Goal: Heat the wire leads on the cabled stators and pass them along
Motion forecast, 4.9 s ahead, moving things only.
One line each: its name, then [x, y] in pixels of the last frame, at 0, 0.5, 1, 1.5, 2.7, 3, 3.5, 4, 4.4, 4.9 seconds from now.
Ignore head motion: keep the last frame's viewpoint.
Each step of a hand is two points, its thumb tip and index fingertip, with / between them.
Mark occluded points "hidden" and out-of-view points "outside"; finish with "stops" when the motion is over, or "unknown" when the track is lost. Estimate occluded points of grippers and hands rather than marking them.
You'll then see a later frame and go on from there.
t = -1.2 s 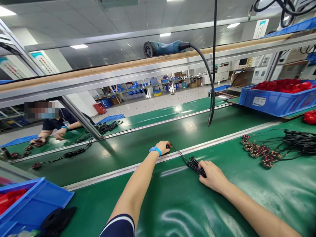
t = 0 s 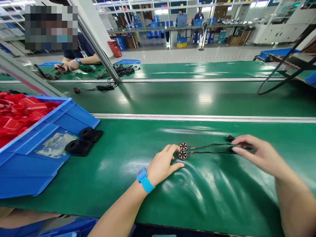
copper-wound stator with black cable: [183, 147] [183, 146] [183, 146] [183, 146] [183, 146] [183, 146] [183, 146] [183, 146] [184, 147] [183, 154]
copper-wound stator with black cable: [183, 155] [182, 163] [181, 161] [182, 163] [184, 166] [183, 165] [183, 167] [185, 171] stops
left hand: [182, 165]/[181, 152] [185, 170]/[184, 162] [182, 167]/[182, 158] [182, 169]/[184, 159] [184, 171]/[186, 160] [182, 170]/[183, 157] [183, 171]/[184, 158] [187, 179]/[189, 161] [182, 156]/[185, 148] [185, 159]/[183, 151]
right hand: [233, 150]/[232, 144] [198, 161]/[192, 157] [243, 158]/[242, 154] [201, 156]/[196, 156] [199, 168]/[191, 164] [229, 163]/[221, 151] [266, 178]/[275, 181] [277, 188]/[280, 182] [207, 147]/[203, 148] [189, 157]/[189, 157]

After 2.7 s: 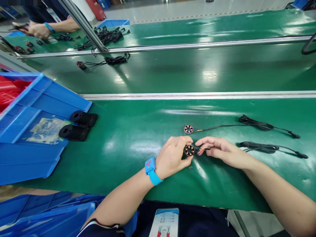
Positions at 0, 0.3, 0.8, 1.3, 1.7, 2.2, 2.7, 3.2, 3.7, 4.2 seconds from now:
copper-wound stator with black cable: [188, 129] [188, 129] [188, 129] [188, 129] [189, 129] [188, 138] [187, 140] [187, 140] [189, 140] [190, 140]
left hand: [189, 154]/[192, 144] [187, 153]/[189, 141] [188, 154]/[189, 142] [192, 162]/[195, 144] [187, 139]/[190, 130] [190, 142]/[188, 134] [190, 147]/[188, 135] [189, 164]/[190, 156] [194, 148]/[192, 146] [196, 144]/[195, 145]
right hand: [207, 152]/[197, 147] [239, 147]/[231, 134] [278, 161]/[288, 165] [291, 171]/[293, 165] [218, 131]/[212, 131] [194, 141]/[195, 139] [198, 137]/[193, 133] [242, 119]/[239, 119] [230, 136]/[230, 132] [201, 145]/[201, 144]

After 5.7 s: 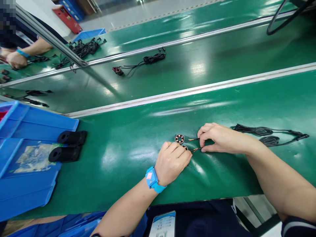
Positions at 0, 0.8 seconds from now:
left hand: [192, 154]/[190, 155] [187, 166]/[186, 157]

